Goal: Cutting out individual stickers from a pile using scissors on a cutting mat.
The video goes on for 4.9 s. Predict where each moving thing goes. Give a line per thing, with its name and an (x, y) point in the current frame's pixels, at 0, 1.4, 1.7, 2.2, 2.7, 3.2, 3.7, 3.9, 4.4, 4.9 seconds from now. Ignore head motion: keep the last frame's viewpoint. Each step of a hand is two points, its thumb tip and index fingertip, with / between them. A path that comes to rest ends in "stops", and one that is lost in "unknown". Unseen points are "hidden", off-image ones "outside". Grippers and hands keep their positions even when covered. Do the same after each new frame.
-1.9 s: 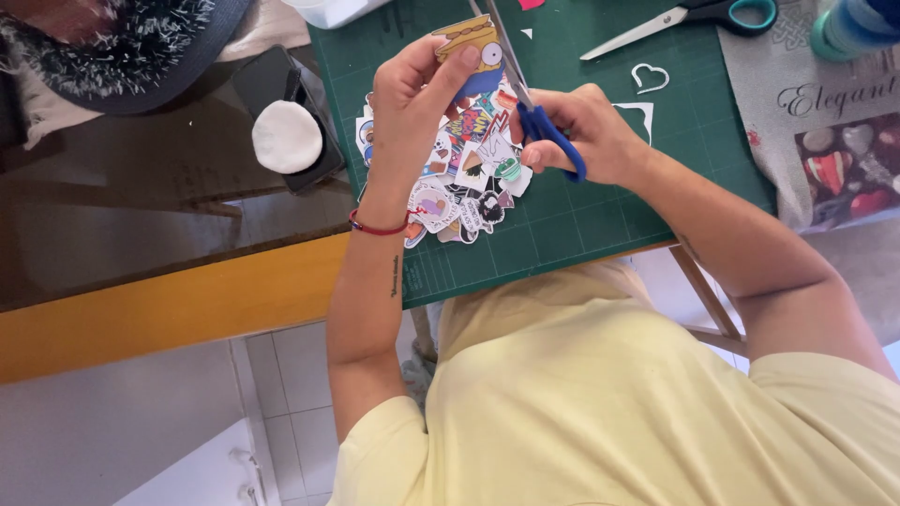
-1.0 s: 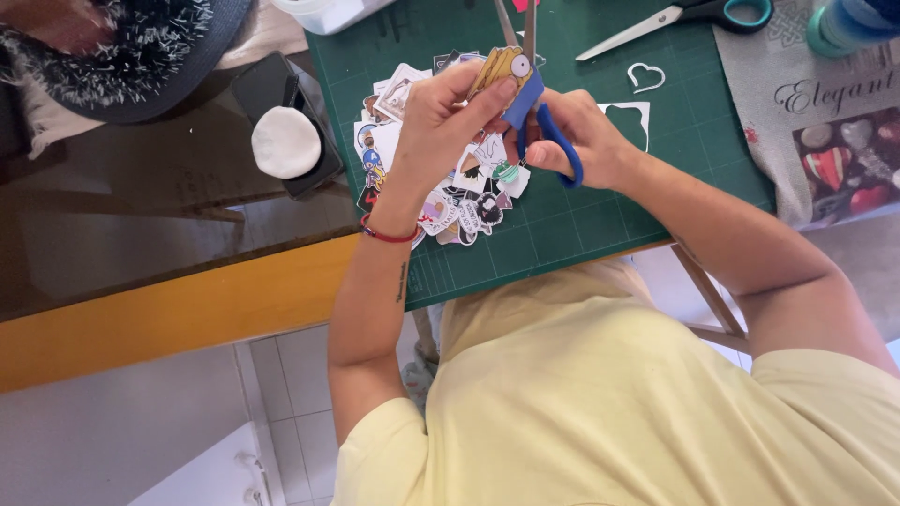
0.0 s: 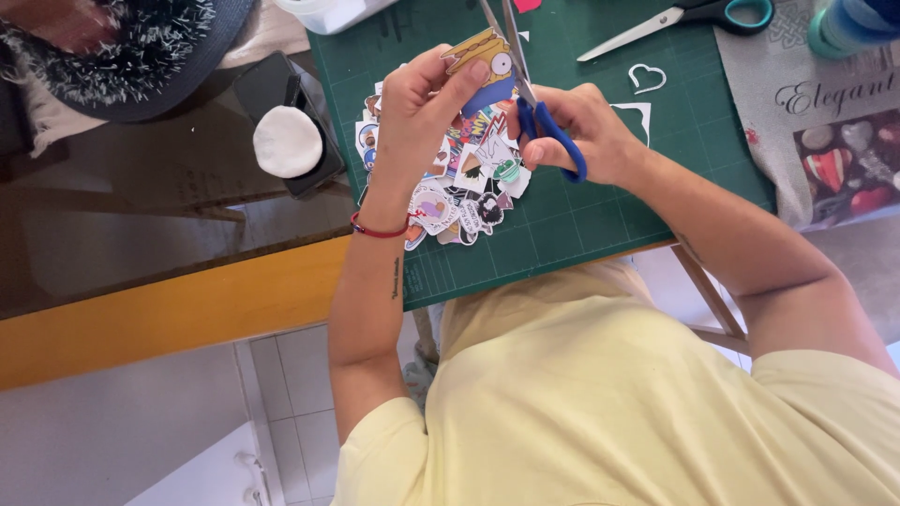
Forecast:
blue-handled scissors: (530, 103) (517, 118) (529, 107) (536, 105) (535, 100) (525, 109) stops
yellow and blue Simpsons cartoon sticker: (484, 72) (452, 69) (491, 78) (504, 86) (497, 79) (471, 71) (472, 70) (473, 72) (474, 74) (463, 72)
left hand: (481, 66)/(489, 71) (453, 51)/(456, 76) (485, 69)/(486, 91) (499, 79)/(508, 87) (495, 76)/(502, 81) (467, 61)/(474, 74) (469, 60)/(468, 81) (472, 61)/(470, 82) (472, 62)/(470, 82) (465, 56)/(462, 82)
right hand: (522, 151)/(522, 139) (514, 172)/(518, 157) (531, 160)/(509, 141) (536, 157)/(508, 134) (531, 156)/(520, 138) (523, 162)/(518, 148) (520, 166)/(507, 144) (518, 164)/(506, 144) (518, 163)/(511, 143) (515, 165)/(518, 149)

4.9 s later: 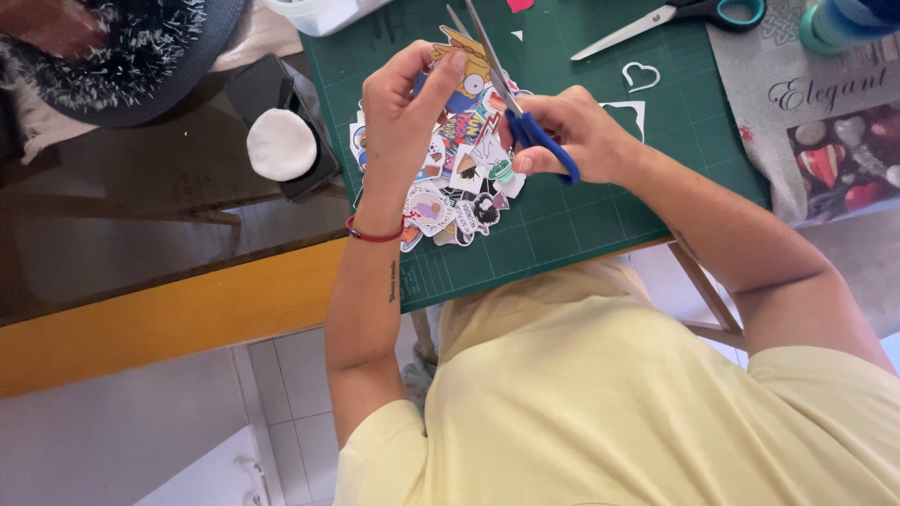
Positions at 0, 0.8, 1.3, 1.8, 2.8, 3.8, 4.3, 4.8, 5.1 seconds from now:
yellow and blue Simpsons cartoon sticker: (457, 73) (503, 92) (509, 94) (480, 87) (466, 86) (521, 100) (493, 88) (472, 83) (470, 83)
left hand: (459, 57)/(457, 83) (498, 86)/(501, 98) (505, 90)/(483, 118) (475, 75)/(464, 100) (462, 64)/(467, 92) (511, 102)/(497, 141) (480, 83)/(487, 93) (460, 63)/(467, 84) (460, 63)/(468, 81)
right hand: (511, 165)/(514, 149) (529, 160)/(498, 133) (527, 156)/(509, 144) (521, 162)/(512, 145) (517, 170)/(506, 152) (529, 162)/(519, 154) (527, 160)/(516, 140) (514, 164)/(503, 141) (511, 168)/(500, 137)

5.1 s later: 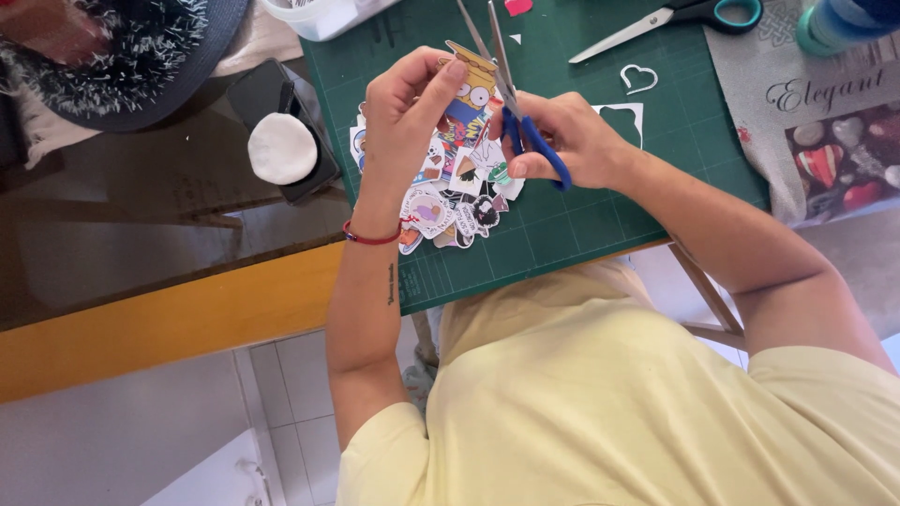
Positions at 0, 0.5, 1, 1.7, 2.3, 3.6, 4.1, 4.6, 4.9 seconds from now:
yellow and blue Simpsons cartoon sticker: (468, 86) (467, 82) (464, 81) (452, 88) (452, 89) (442, 89) (444, 92) (450, 99) (456, 103)
left hand: (458, 66)/(466, 84) (459, 64)/(462, 83) (457, 64)/(460, 79) (460, 66)/(462, 90) (462, 68)/(462, 87) (456, 68)/(454, 88) (459, 71)/(459, 87) (467, 76)/(457, 105) (472, 79)/(471, 100)
right hand: (509, 169)/(499, 139) (506, 168)/(497, 135) (505, 163)/(506, 140) (500, 170)/(493, 145) (499, 168)/(493, 147) (500, 171)/(511, 157) stops

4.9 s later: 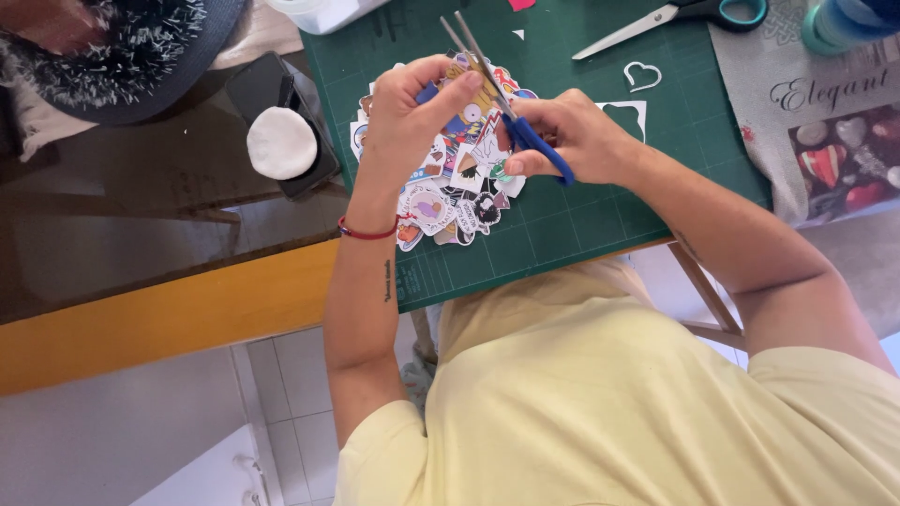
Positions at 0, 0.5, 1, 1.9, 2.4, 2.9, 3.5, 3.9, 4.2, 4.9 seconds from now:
blue-handled scissors: (510, 115) (515, 111) (544, 72) (511, 107) (516, 105) stops
yellow and blue Simpsons cartoon sticker: (458, 98) (470, 108) (495, 122) (451, 42) (464, 46) stops
left hand: (475, 74)/(474, 96) (492, 88)/(459, 119) (519, 126)/(506, 131) (462, 66)/(471, 69) (473, 72)/(481, 61) stops
right hand: (503, 170)/(513, 152) (505, 162)/(509, 145) (517, 110)/(525, 109) (498, 164)/(496, 127) (500, 161)/(504, 128) (504, 156)/(503, 123) (504, 156)/(503, 123) (506, 153)/(502, 121) (505, 154)/(501, 122) (506, 156)/(510, 130)

